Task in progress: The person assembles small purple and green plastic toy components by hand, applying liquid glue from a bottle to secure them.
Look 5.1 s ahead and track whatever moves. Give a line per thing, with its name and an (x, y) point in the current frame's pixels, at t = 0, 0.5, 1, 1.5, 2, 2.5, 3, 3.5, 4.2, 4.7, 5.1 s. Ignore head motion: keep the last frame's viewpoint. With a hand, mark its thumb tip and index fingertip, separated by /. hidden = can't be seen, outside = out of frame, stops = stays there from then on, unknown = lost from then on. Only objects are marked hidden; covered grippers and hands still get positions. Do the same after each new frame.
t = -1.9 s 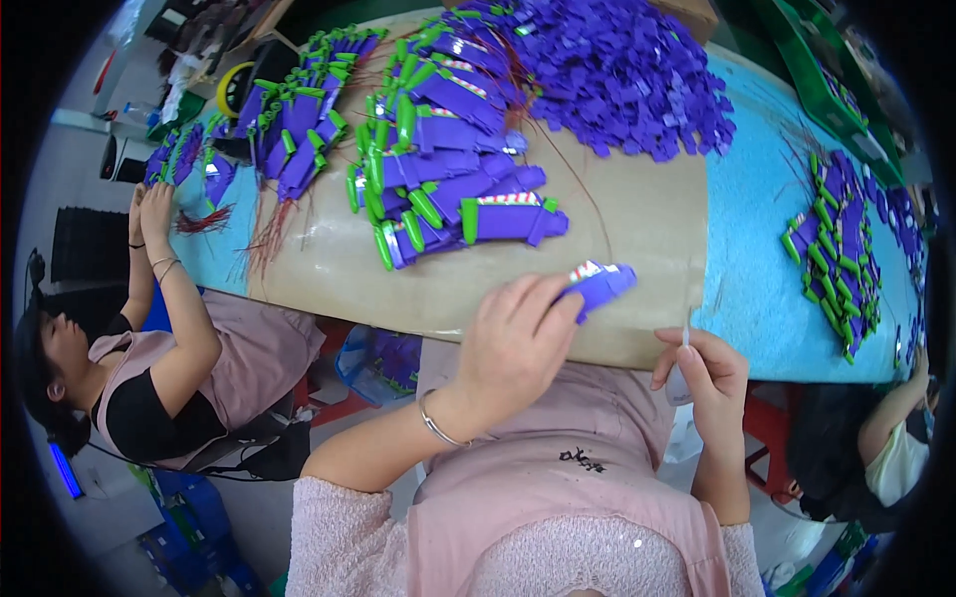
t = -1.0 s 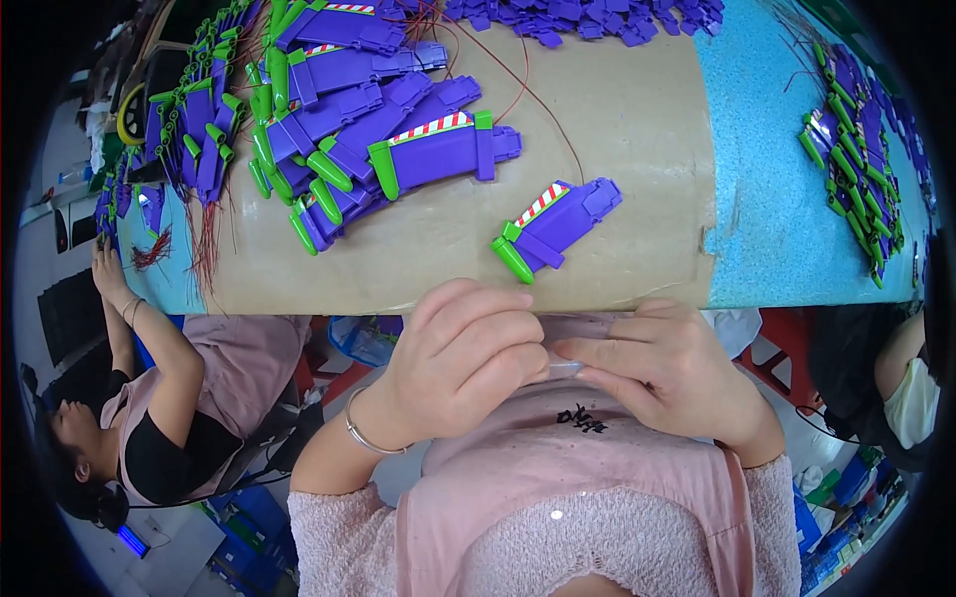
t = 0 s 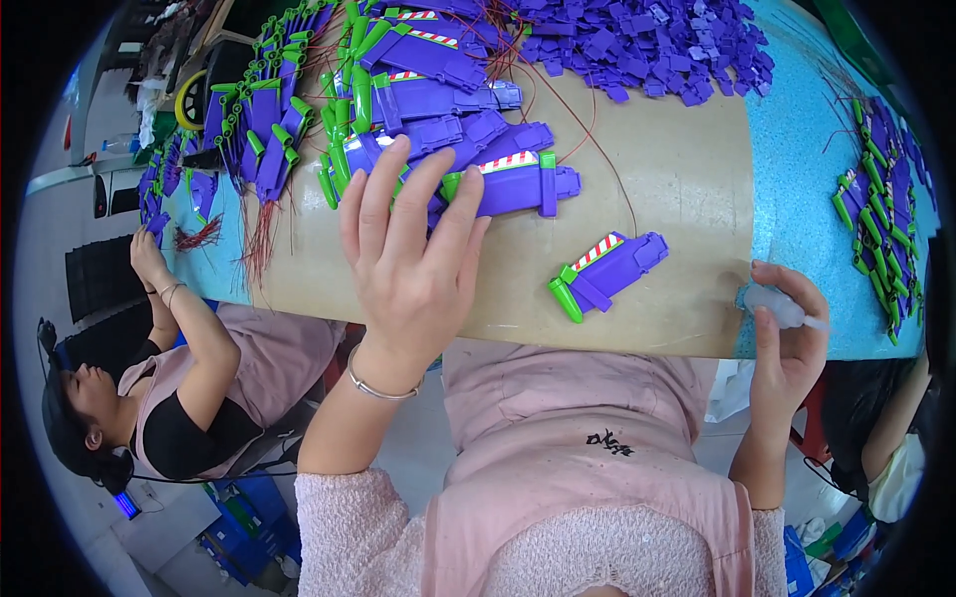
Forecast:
translucent glue bottle: (774, 306) (780, 311) (780, 329) (743, 338) (746, 333) (757, 334) (787, 333) (773, 320) (739, 313) (754, 314) (759, 312)
purple and green toy wing: (609, 273) (626, 274) (592, 286) (593, 285) (593, 284) (596, 281) (640, 296) (650, 306) stops
purple and green toy wing: (508, 188) (535, 217) (535, 217) (535, 217) (535, 217) (535, 217) (535, 217) (560, 242) (576, 263) (580, 261) (584, 254)
left hand: (473, 222)/(472, 181) (607, 314)/(615, 253) (576, 313)/(587, 257) unknown
right hand: (761, 307)/(778, 274) (756, 316)/(777, 285) (751, 324)/(777, 290) (712, 322)/(728, 309) (711, 316)/(729, 304) (731, 324)/(738, 303) (772, 322)/(781, 302) (753, 303)/(767, 287) (698, 298)/(720, 279) (708, 302)/(734, 284) (717, 303)/(745, 276)

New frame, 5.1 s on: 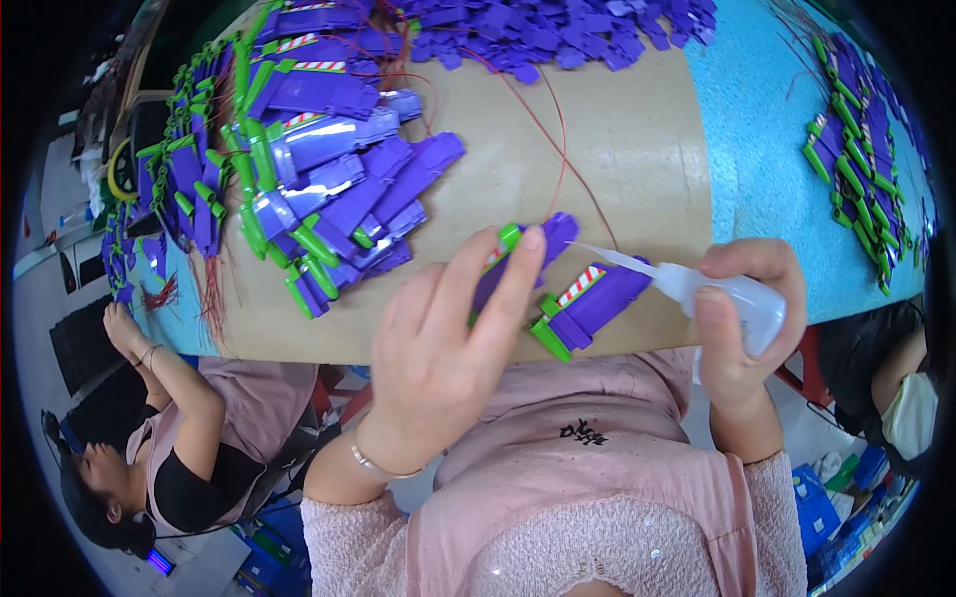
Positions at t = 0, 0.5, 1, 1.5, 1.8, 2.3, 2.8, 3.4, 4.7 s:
translucent glue bottle: (727, 303) (738, 299) (734, 312) (713, 324) (710, 329) (746, 319) (740, 312) (722, 330) (749, 312)
purple and green toy wing: (518, 261) (561, 259) (561, 259) (561, 259) (561, 259) (561, 259) hidden hidden hidden
purple and green toy wing: hidden hidden (507, 285) (508, 283) (504, 287) (571, 273) (571, 273) (571, 273) hidden
purple and green toy wing: hidden hidden (392, 148) (392, 148) (392, 148) (392, 148) (498, 284) (506, 285) (581, 275)
purple and green toy wing: hidden hidden hidden hidden hidden hidden (348, 93) (348, 93) (510, 301)
left hand: (502, 309)/(532, 241) (374, 242)/(337, 225) (483, 336)/(493, 274) (481, 333)/(497, 275) (472, 337)/(507, 273) (466, 222)/(430, 176) (472, 322)/(478, 267) (477, 329)/(496, 274) (489, 323)/(499, 262)
right hand: (677, 297)/(708, 264) (709, 280)/(726, 258) (697, 293)/(719, 268) (660, 317)/(686, 290) (649, 316)/(684, 286) (712, 310)/(734, 280) (696, 299)/(719, 275) (662, 322)/(693, 292) (718, 295)/(739, 268)

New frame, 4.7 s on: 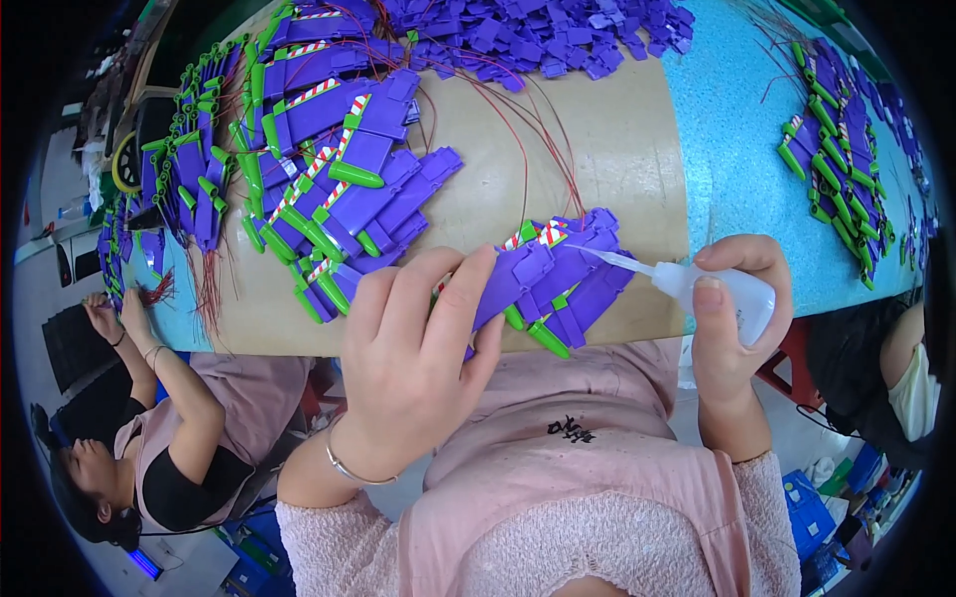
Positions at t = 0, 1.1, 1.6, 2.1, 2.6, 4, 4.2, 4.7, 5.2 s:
translucent glue bottle: (723, 296) (724, 309) (706, 267) (677, 246) (650, 261) (683, 256) (655, 280) (658, 267) (687, 216)
purple and green toy wing: (494, 288) (566, 271) (566, 271) (566, 271) (566, 271) (566, 271) hidden hidden hidden
purple and green toy wing: hidden (486, 248) (490, 223) (490, 223) (490, 223) hidden hidden hidden hidden
purple and green toy wing: (373, 131) (373, 131) (382, 115) (448, 251) (454, 251) (514, 223) (514, 223) hidden hidden
purple and green toy wing: hidden hidden hidden hidden hidden (454, 262) (456, 258) (460, 260) (513, 238)
left hand: (476, 314)/(484, 252) (468, 277)/(477, 220) (407, 143)/(372, 97) (452, 290)/(443, 234) (451, 293)/(447, 238) (444, 292)/(429, 222) (447, 293)/(441, 221) (437, 288)/(447, 231) (486, 282)/(490, 228)
right hand: (691, 280)/(712, 256) (687, 298)/(709, 273) (671, 253)/(691, 229) (631, 227)/(653, 206) (592, 254)/(618, 229) (649, 238)/(671, 213) (604, 268)/(631, 237) (601, 262)/(630, 230) (639, 216)/(664, 178)

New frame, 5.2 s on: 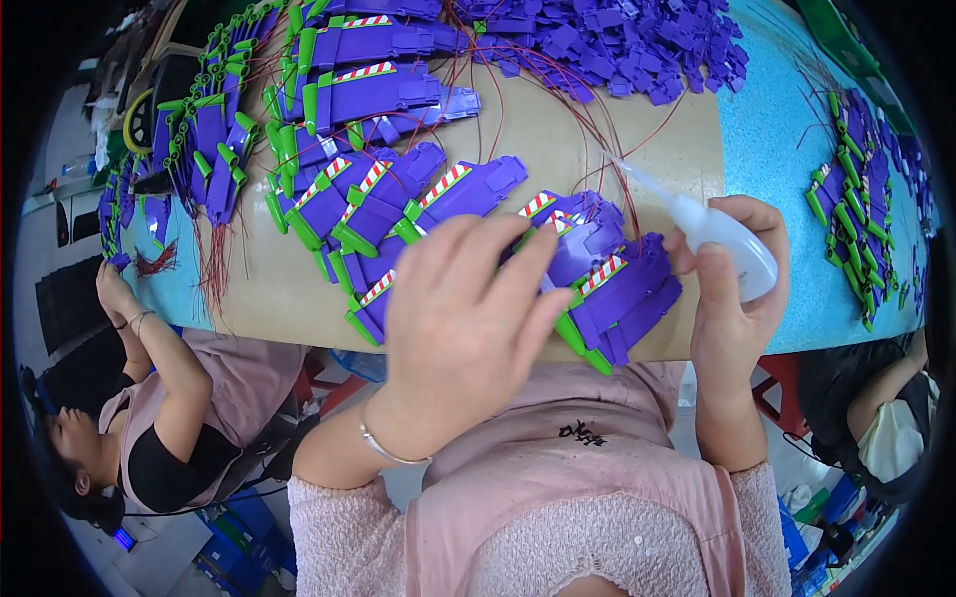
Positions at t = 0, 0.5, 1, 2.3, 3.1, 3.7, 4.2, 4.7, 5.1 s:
translucent glue bottle: (729, 249) (659, 243) (705, 244) (734, 311) (774, 300) (744, 295) (728, 304) (758, 299) (752, 286)
purple and green toy wing: (463, 197) (463, 197) (463, 197) (533, 251) (554, 267) hidden hidden hidden hidden
purple and green toy wing: hidden hidden hidden (446, 239) (446, 239) (514, 261) (522, 259) (542, 248) (575, 258)
left hand: (526, 289)/(541, 236) (467, 298)/(491, 281) (471, 286)/(474, 248) (491, 294)/(519, 220) (573, 330)/(553, 261) (495, 298)/(501, 224) (491, 299)/(515, 223) (519, 291)/(547, 217) (426, 322)/(400, 277)
right hand: (687, 244)/(711, 210) (614, 257)/(656, 207) (667, 246)/(705, 209) (689, 297)/(712, 268) (773, 284)/(769, 259) (721, 277)/(732, 253) (679, 289)/(703, 260) (720, 281)/(732, 257) (732, 271)/(737, 245)

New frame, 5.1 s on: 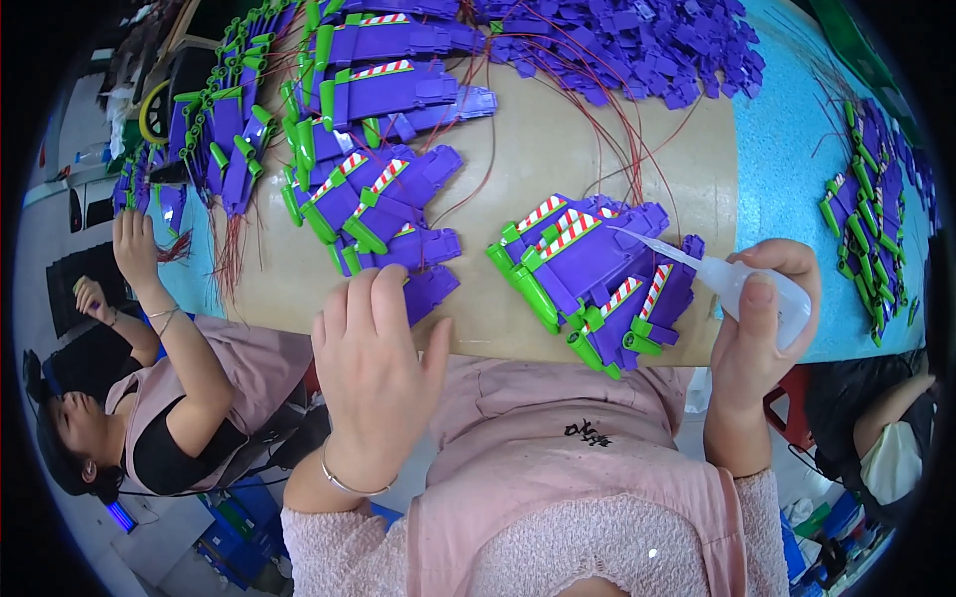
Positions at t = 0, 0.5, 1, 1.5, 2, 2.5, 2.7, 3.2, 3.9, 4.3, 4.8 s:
translucent glue bottle: (762, 297) (763, 304) (742, 327) (752, 334) (784, 321) (758, 294) (762, 297) (726, 315) (780, 305) (744, 272) (700, 244)
purple and green toy wing: (409, 298) (421, 312) (538, 269) (548, 269) (612, 269) (582, 265) hidden hidden hidden hidden hidden
purple and green toy wing: (402, 196) (402, 196) (402, 196) (402, 196) (402, 196) (417, 199) (524, 263) (525, 266) (588, 258) (574, 273) (574, 273)
purple and green toy wing: (406, 251) (406, 251) (406, 251) (406, 251) (406, 251) (406, 251) (406, 251) (406, 251) (406, 251) (406, 257) (503, 221)
left hand: (436, 319)/(411, 273) (426, 334)/(401, 287) (510, 304)/(517, 237) (508, 302)/(535, 240) (582, 307)/(587, 242) (427, 227)/(399, 167) (480, 298)/(469, 226) (493, 315)/(506, 241) (562, 319)/(582, 252) (406, 278)/(392, 228) (499, 258)/(489, 190)
right hand: (742, 281)/(749, 255) (738, 284)/(752, 260) (705, 311)/(727, 281) (701, 324)/(730, 290) (761, 309)/(772, 279) (724, 273)/(741, 249) (728, 274)/(745, 254) (675, 300)/(702, 274) (758, 296)/(766, 265) (707, 245)/(725, 227) (644, 226)/(668, 206)

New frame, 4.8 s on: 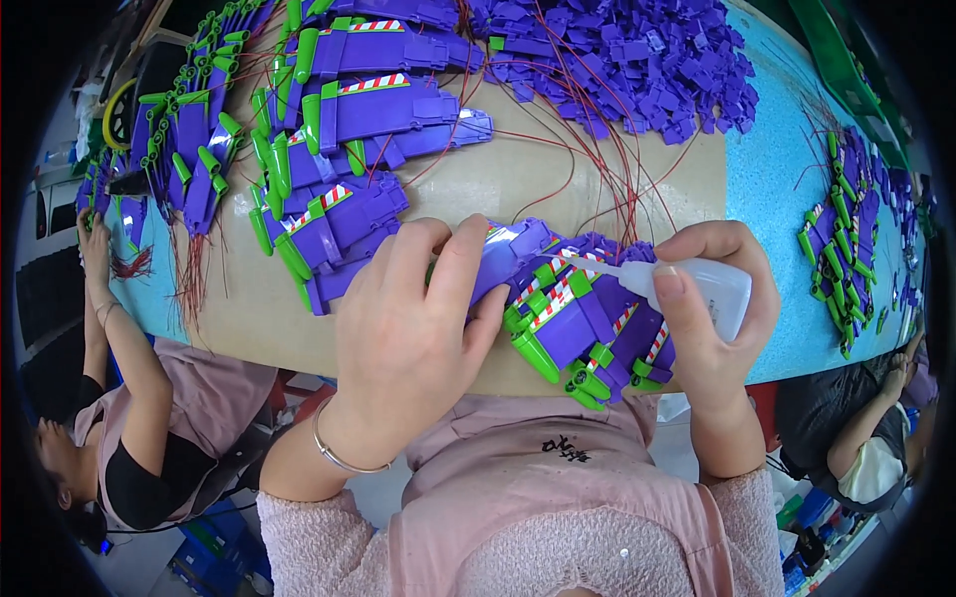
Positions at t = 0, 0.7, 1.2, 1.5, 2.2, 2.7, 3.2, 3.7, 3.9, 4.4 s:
translucent glue bottle: (696, 291) (696, 280) (731, 273) (713, 274) (678, 301) (694, 290) (715, 286) (709, 297) (680, 319) (685, 311)
purple and green toy wing: (494, 258) (494, 256) (521, 268) (517, 270) hidden hidden hidden hidden hidden hidden
purple and green toy wing: (342, 224) (342, 224) (342, 224) (340, 226) (426, 248) (494, 267) (542, 249) stops
purple and green toy wing: (381, 109) (381, 109) (381, 109) (381, 109) (381, 109) (381, 109) (401, 121) (477, 277) stops
left hand: (485, 294)/(480, 225) (473, 289)/(494, 223) (497, 287)/(486, 232) (349, 255)/(319, 203) unknown
right hand: (643, 272)/(667, 251) (644, 258)/(671, 234) (705, 244)/(710, 234) (677, 246)/(692, 232) (623, 290)/(647, 266) (638, 277)/(666, 247) (675, 262)/(695, 241) (662, 274)/(683, 250) (623, 306)/(650, 275) (630, 296)/(660, 264)

